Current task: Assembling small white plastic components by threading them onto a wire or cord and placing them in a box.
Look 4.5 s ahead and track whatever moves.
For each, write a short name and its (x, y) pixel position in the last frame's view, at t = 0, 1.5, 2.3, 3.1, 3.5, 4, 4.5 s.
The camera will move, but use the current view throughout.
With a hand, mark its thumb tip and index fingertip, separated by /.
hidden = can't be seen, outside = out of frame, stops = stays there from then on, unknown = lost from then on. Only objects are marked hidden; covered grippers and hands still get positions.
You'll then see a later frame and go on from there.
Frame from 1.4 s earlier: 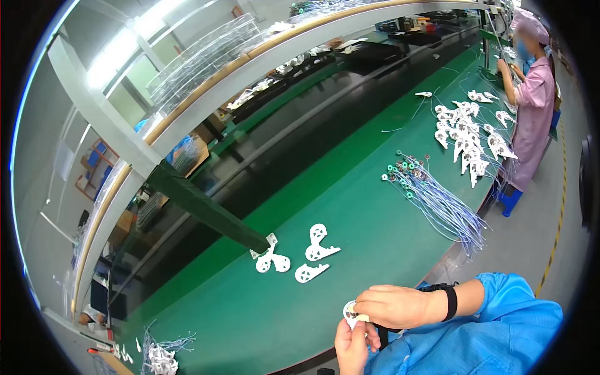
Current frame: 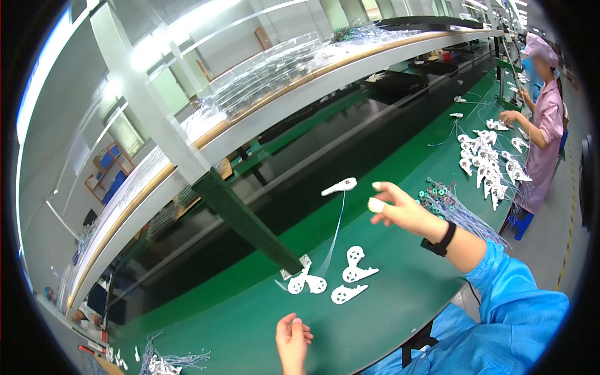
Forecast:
white plastic part with attached wire: (342, 186) (410, 127) stops
white teardrop plastic part: (297, 283) hidden (436, 341) (403, 317) (386, 324) (376, 331) (402, 364)
blue-white wire with small round board: hidden (501, 166) (491, 168) (475, 261) (467, 263) (461, 270) (408, 345)
left hand: (298, 320)/(296, 316) (381, 350)/(382, 342) (430, 347)/(428, 330) (406, 324)/(403, 314) (391, 329)/(386, 318) (376, 335)/(375, 325) (399, 370)/(395, 360)
right hand: (374, 204)/(373, 194) (505, 146)/(502, 147) (504, 149)/(502, 147) (510, 217)/(503, 209) (502, 219)/(495, 212) (497, 229)/(491, 221) (423, 321)/(413, 318)

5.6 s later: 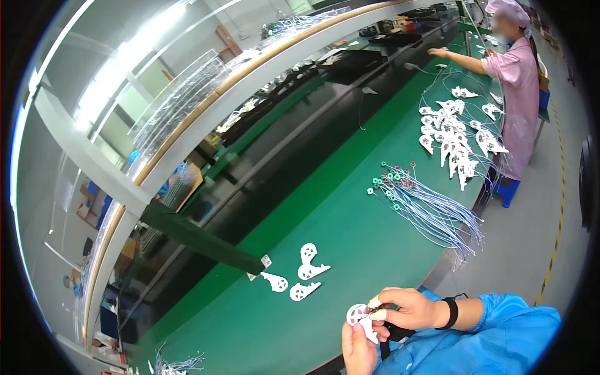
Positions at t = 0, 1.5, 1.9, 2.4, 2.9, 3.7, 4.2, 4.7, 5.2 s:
white teardrop plastic part: (360, 319) (353, 323) (350, 324) (355, 324) (354, 326) (360, 331) (355, 341) (359, 339) (358, 333)
blue-white wire with small round board: (371, 312) (355, 321) (351, 324) hidden hidden hidden hidden (356, 334) (356, 335)
left hand: (351, 324)/(361, 311) (344, 330)/(360, 320) (346, 331)/(355, 320) (360, 333)/(356, 318) (364, 332)/(352, 318) (352, 335)/(366, 330) (339, 338)/(346, 321) (347, 341)/(346, 324) (356, 335)/(351, 323)
right hand: (378, 316)/(371, 306) (369, 324)/(357, 319) (365, 329)/(356, 321) (368, 327)/(356, 320) (369, 324)/(357, 322) (374, 329)/(360, 325) (369, 336)/(355, 331) (373, 333)/(359, 334) (372, 339)/(361, 336)

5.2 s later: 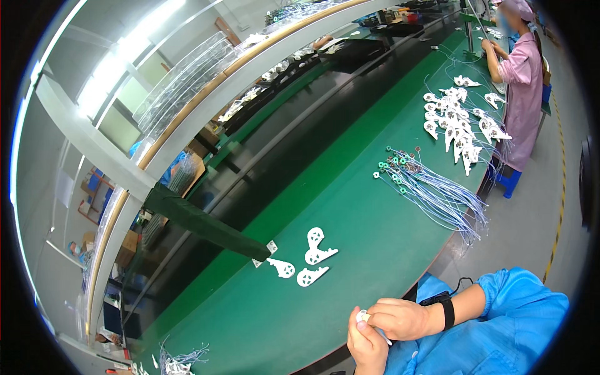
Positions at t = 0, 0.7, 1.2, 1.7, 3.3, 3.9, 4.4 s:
left hand: (362, 321)/(356, 310) (342, 321)/(359, 303) (339, 325)/(356, 307) (350, 326)/(355, 309) (338, 316)/(357, 300) (348, 320)/(359, 299) (353, 319)/(364, 301)
right hand: (378, 325)/(368, 322) (379, 326)/(364, 317) (377, 328)/(363, 322) (377, 324)/(365, 321) (375, 316)/(362, 308) (384, 317)/(376, 306) (385, 317)/(375, 313)

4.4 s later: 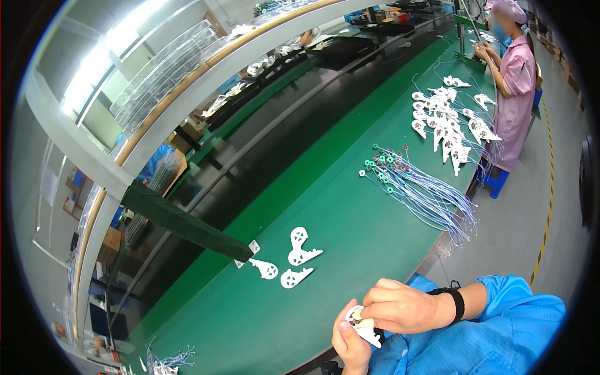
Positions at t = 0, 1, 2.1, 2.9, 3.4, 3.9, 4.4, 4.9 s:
white teardrop plastic part: (361, 323) (363, 320) (361, 316) (361, 317) (363, 316) (364, 321) (354, 336) (355, 333)
blue-white wire with small round board: (357, 318) hidden hidden hidden hidden (359, 317) (352, 332) (354, 332)
left hand: (341, 322)/(351, 303) (344, 319)/(354, 302) (343, 313)/(354, 299) (355, 314)/(359, 302) (359, 315)/(361, 305) (336, 319)/(355, 299) (330, 342)/(348, 315) (340, 337)/(338, 312)
right hand: (374, 321)/(364, 317) (361, 322)/(347, 313) (360, 313)/(348, 307) (359, 317)/(349, 316) (362, 319)/(354, 318) (360, 313)/(347, 312) (370, 317)/(353, 308) (367, 338)/(355, 327)

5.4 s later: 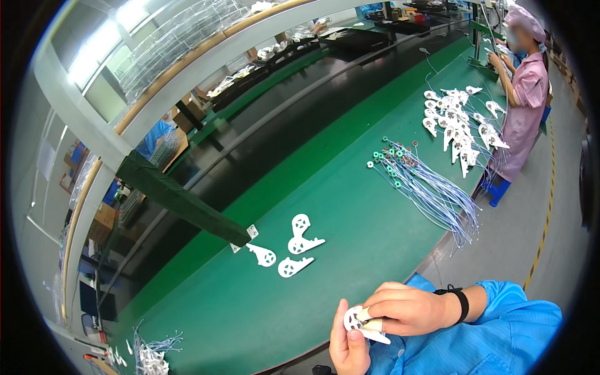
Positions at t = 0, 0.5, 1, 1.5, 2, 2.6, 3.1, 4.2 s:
white teardrop plastic part: (361, 323) (365, 328) (366, 330) (368, 325) (372, 319) (370, 316) (346, 317) (263, 299)
blue-white wire with small round board: (361, 321) (364, 328) hidden hidden hidden hidden (405, 257) (374, 221)
left hand: (349, 329)/(338, 304) (374, 339)/(342, 315) (376, 336)/(345, 316) (369, 327)/(350, 307) (366, 319)/(355, 302) (353, 311)/(357, 288) (337, 314)/(331, 297) (263, 300)/(258, 292)
right hand: (376, 326)/(365, 314) (382, 324)/(368, 318) (377, 327)/(372, 324) (376, 326)/(370, 319) (375, 322)/(372, 315) (380, 314)/(366, 307) (444, 221)/(442, 201) (351, 261)/(350, 250)

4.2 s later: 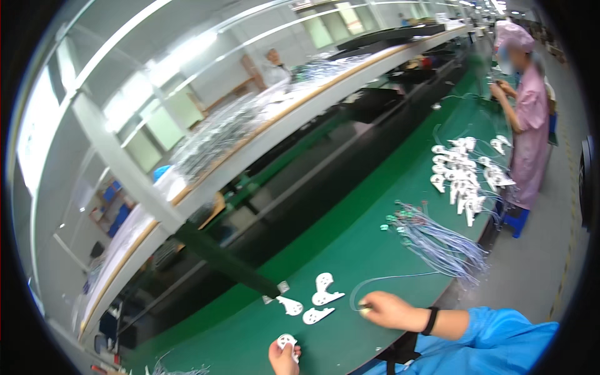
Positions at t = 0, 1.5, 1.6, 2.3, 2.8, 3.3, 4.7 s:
white teardrop plastic part: (288, 345) (268, 360) stops
blue-white wire with small round board: (384, 277) (355, 303) (355, 303) (386, 309) (379, 323) (384, 320) (378, 355)
white teardrop plastic part: (316, 315) (305, 325) (303, 328) outside (348, 367) (342, 363) (361, 371)
left hand: (288, 346)/(285, 340) (307, 328)/(298, 326) (303, 331)/(295, 329) (372, 372)/(373, 365) (365, 367)/(361, 353) (361, 366)/(353, 353) outside/(365, 365)
right hand: (365, 312)/(364, 303) (377, 296)/(375, 292) (376, 296)/(374, 292) (385, 310)/(382, 315) (388, 293)/(376, 302) (397, 296)/(384, 302) (389, 345)/(383, 335)

